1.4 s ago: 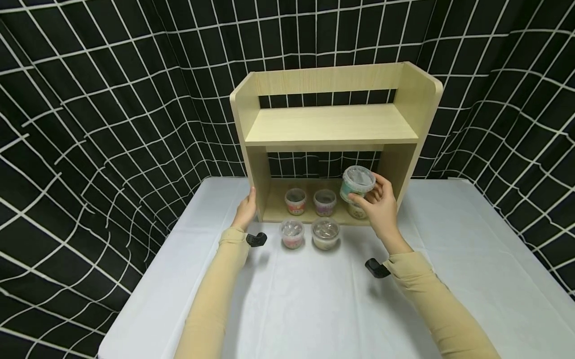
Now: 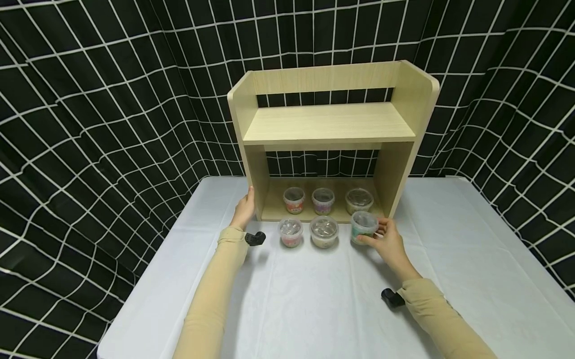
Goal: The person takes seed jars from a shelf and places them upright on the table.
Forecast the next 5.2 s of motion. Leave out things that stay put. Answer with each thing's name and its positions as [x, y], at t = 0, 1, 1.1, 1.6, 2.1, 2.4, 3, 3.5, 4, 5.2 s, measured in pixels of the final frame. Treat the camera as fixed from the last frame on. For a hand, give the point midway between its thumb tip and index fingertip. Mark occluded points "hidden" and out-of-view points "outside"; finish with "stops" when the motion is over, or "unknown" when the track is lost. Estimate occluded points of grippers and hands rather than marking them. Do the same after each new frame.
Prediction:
right hand: [374, 228] [373, 232] [372, 233] [372, 234] [372, 236] [371, 236] [378, 239] [391, 225] [388, 208] [371, 196]

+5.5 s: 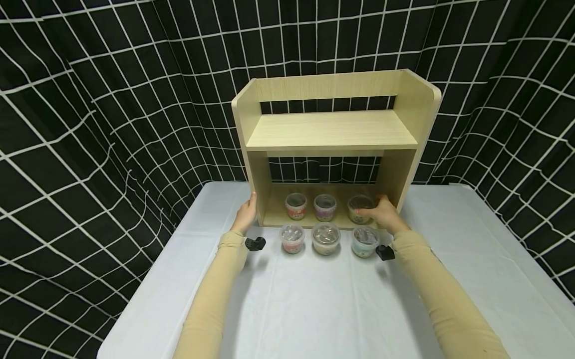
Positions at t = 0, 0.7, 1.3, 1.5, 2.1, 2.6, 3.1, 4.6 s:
wide clear jar with beige label: [361, 208] [361, 208] [360, 208] [360, 209] [361, 209] [362, 201] [361, 198] [312, 242]
right hand: [372, 203] [372, 206] [371, 207] [371, 207] [368, 204] [370, 198] [371, 194] [322, 237]

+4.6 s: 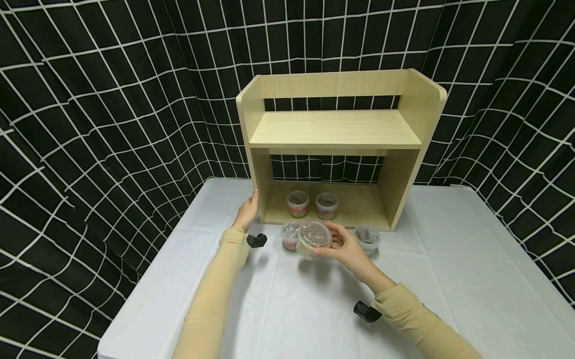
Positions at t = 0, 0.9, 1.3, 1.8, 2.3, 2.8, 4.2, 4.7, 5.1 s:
wide clear jar with beige label: [314, 240] [300, 259] [295, 262] stops
right hand: [325, 236] [309, 254] [304, 257] [301, 260] [301, 262] [301, 262] [316, 243] [325, 226] [330, 214]

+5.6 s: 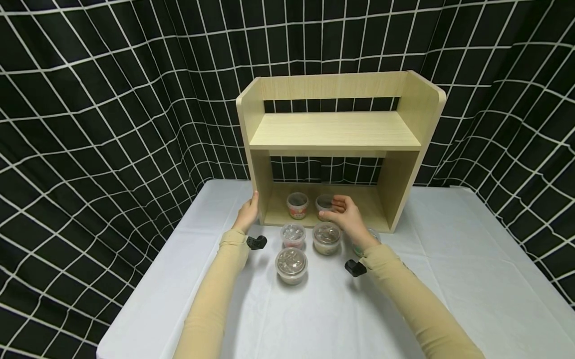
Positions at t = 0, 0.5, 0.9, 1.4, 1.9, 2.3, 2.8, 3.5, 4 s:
seed jar with purple label: [326, 207] [326, 207] [327, 207] [327, 207] [327, 206] [327, 206] [327, 206] [328, 206] [327, 196]

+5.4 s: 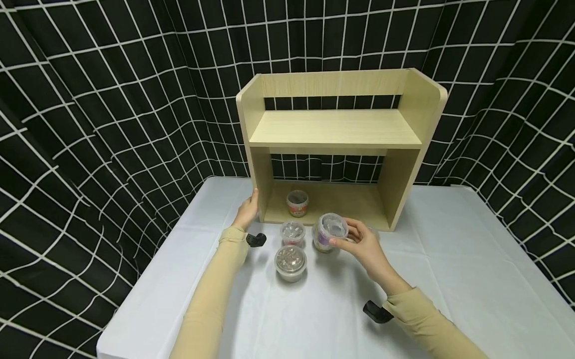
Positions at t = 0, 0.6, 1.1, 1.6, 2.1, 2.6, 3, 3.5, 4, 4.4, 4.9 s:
seed jar with purple label: [332, 230] [334, 253] [329, 264] stops
right hand: [342, 230] [343, 251] [338, 261] [336, 263] [336, 264] [336, 264] [336, 265] [339, 261] [338, 248] [333, 234] [327, 224]

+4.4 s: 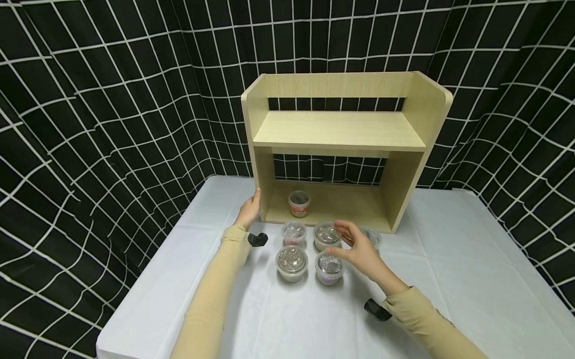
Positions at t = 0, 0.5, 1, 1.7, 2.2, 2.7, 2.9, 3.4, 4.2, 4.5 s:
right hand: [336, 236] [330, 226] [325, 208] [316, 202] [312, 200] [310, 202] [310, 202] [307, 206] stops

